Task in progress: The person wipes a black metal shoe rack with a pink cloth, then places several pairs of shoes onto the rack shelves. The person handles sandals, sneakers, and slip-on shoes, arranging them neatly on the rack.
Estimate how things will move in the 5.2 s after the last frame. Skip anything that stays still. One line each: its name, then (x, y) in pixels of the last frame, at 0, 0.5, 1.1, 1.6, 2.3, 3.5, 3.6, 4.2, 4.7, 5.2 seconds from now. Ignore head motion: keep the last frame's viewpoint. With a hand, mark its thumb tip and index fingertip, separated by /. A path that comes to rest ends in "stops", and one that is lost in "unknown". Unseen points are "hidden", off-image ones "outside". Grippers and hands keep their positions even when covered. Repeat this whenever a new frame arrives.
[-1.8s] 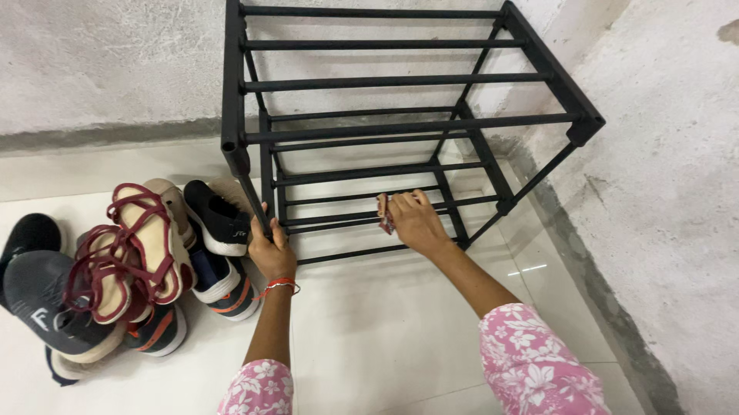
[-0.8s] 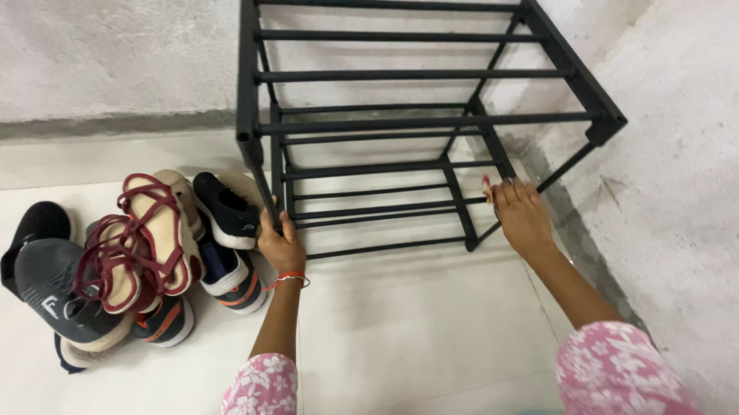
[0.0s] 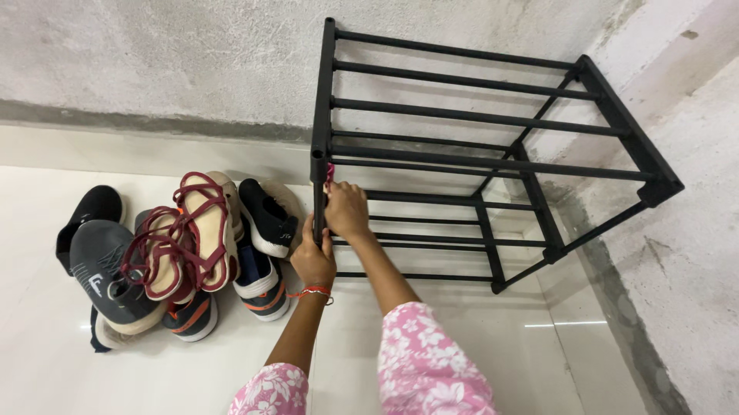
pink patterned cloth: (330, 175) (417, 199) (421, 210) (335, 239) (358, 215) (470, 219) (492, 221) (511, 221) (357, 161) (334, 198)
right hand: (330, 198)/(330, 190) (431, 210)/(426, 198) (432, 206)/(432, 199) (330, 199)/(330, 193) (368, 203)/(370, 190) (485, 213)/(488, 200) (508, 215)/(511, 198) (525, 213)/(521, 197) (363, 168)/(360, 152) (334, 171)/(333, 168)

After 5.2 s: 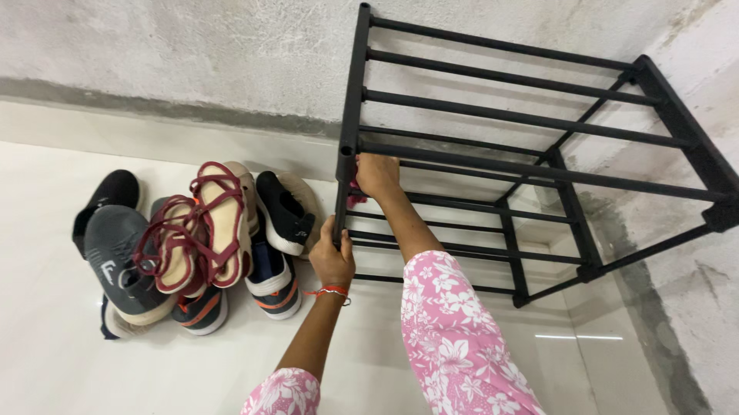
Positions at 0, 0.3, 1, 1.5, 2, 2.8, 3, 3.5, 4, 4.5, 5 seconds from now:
pink patterned cloth: (357, 194) (358, 179) (485, 190) (386, 166) (348, 175) (449, 191) (486, 196) (526, 195) (529, 196) (525, 199) (435, 158)
left hand: (345, 229)/(333, 215) (342, 229)/(330, 215) (344, 229)/(331, 214) (352, 231)/(340, 214) (353, 230)/(341, 213) (345, 230)/(332, 217) (343, 230)/(330, 217) (340, 231)/(329, 217) (350, 233)/(341, 213) (370, 224)/(368, 217) (361, 217)/(357, 217)
right hand: (358, 165)/(357, 162) (366, 165)/(366, 156) (506, 185)/(504, 177) (397, 173)/(387, 164) (359, 169)/(363, 170) (460, 179)/(460, 171) (499, 189)/(502, 182) (545, 195)/(548, 188) (550, 187)/(551, 183) (544, 180)/(544, 182) (446, 148)/(447, 140)

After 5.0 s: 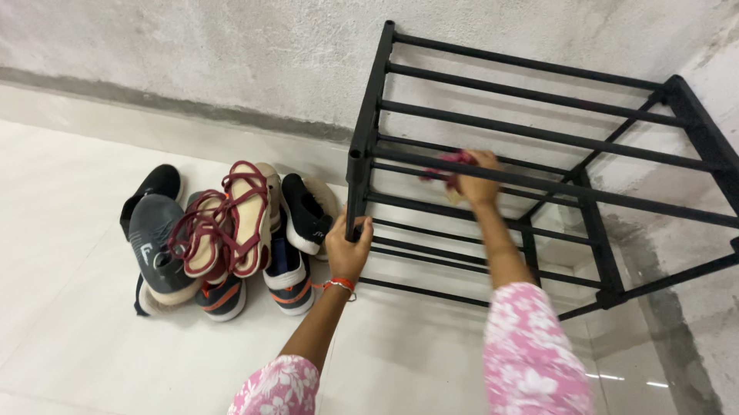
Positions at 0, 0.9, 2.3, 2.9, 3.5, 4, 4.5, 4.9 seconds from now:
pink patterned cloth: (450, 169) (410, 150) (427, 142) (487, 152) (554, 164) (558, 174) (486, 229) (444, 255)
left hand: (368, 219)/(365, 220) (362, 216)/(365, 218) (362, 214)/(364, 219) (359, 213)/(362, 219) (359, 216)/(363, 222) (359, 217)/(361, 222) (359, 222)/(327, 203) (416, 274)/(416, 248)
right hand: (463, 160)/(464, 152) (378, 132)/(382, 135) (433, 149)/(433, 144) (491, 158)/(492, 154) (555, 180)/(562, 167) (557, 184)/(557, 170) (463, 237)/(479, 213) (440, 279)/(449, 244)

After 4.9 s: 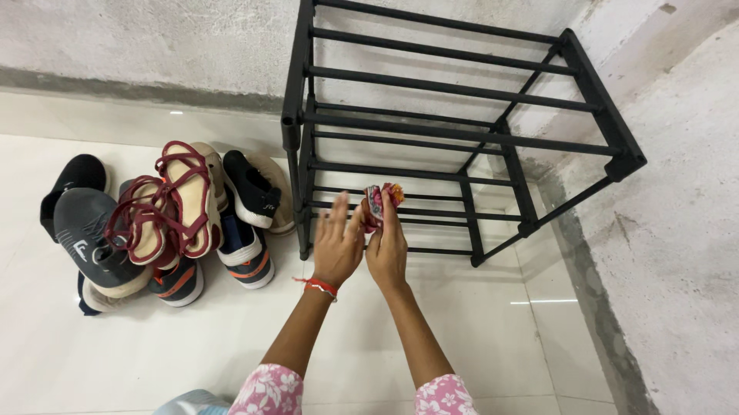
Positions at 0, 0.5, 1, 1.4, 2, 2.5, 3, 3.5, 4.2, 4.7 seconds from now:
pink patterned cloth: (381, 203) (431, 206) (502, 248) (515, 283) (493, 302) (486, 306) (498, 304) (492, 298) stops
left hand: (362, 228)/(358, 203) (421, 234)/(428, 205) (496, 274)/(508, 247) (510, 304)/(524, 280) (482, 313)/(494, 293) (478, 314)/(490, 294) (485, 315)/(495, 291) (438, 288)/(437, 255) (302, 276)/(283, 237) (242, 280)/(216, 244)
right hand: (383, 228)/(386, 194) (431, 231)/(438, 207) (509, 274)/(521, 252) (522, 302)/(537, 285) (494, 311)/(504, 295) (488, 313)/(497, 297) (485, 313)/(504, 290) (444, 288)/(455, 249) (299, 274)/(294, 238) (236, 270)/(228, 249)

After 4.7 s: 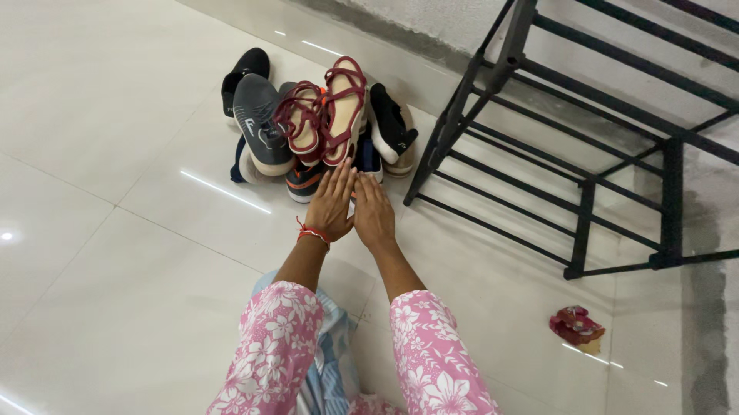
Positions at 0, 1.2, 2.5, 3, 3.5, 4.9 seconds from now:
maroon strappy sandal: (303, 120) (305, 106) (303, 106) (315, 103) (346, 72) outside
maroon strappy sandal: (344, 110) (352, 94) (350, 104) (359, 107) (397, 79) outside
left hand: (361, 208)/(353, 167) (327, 175)/(319, 113) (323, 158)/(330, 130) (325, 160)/(337, 134) (353, 144)/(369, 116) (480, 31)/outside
right hand: (358, 198)/(359, 175) (320, 167)/(328, 114) (340, 160)/(337, 129) (343, 171)/(347, 131) (373, 154)/(382, 113) (496, 42)/outside

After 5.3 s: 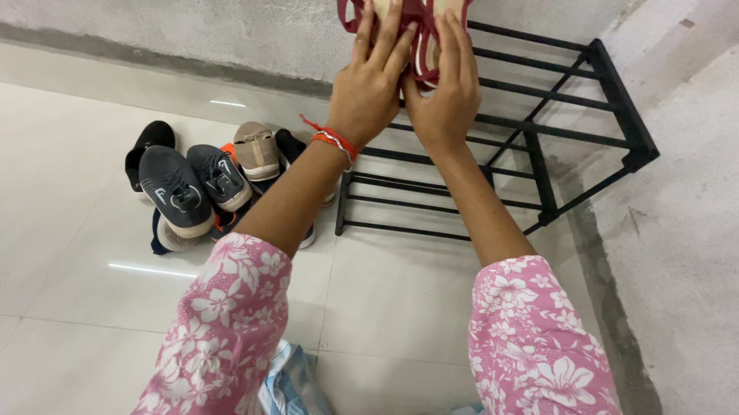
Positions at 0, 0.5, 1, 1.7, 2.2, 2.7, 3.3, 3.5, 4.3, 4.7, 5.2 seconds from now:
maroon strappy sandal: (375, 14) (394, 25) (391, 27) (392, 33) (400, 19) (405, 35) (404, 33) (406, 33) (400, 36) stops
maroon strappy sandal: (441, 23) (455, 35) (447, 36) (452, 39) (454, 33) (454, 49) (457, 46) (459, 48) (457, 55) stops
left hand: (396, 68)/(415, 24) (411, 84)/(432, 46) (412, 84)/(430, 50) (412, 85)/(427, 50) (425, 77)/(436, 42) (427, 78)/outside (424, 81)/(396, 10) (422, 80)/(393, 7) (401, 74)/outside outside (199, 79)/(131, 20)
right hand: (408, 68)/(440, 20) (430, 79)/(464, 38) (430, 73)/(465, 38) (434, 73)/(465, 40) (437, 67)/(480, 31) (436, 78)/(487, 38) (440, 78)/(495, 36) (439, 80)/(502, 35) (450, 76)/(508, 27) (416, 4)/outside (251, 83)/(252, 24)

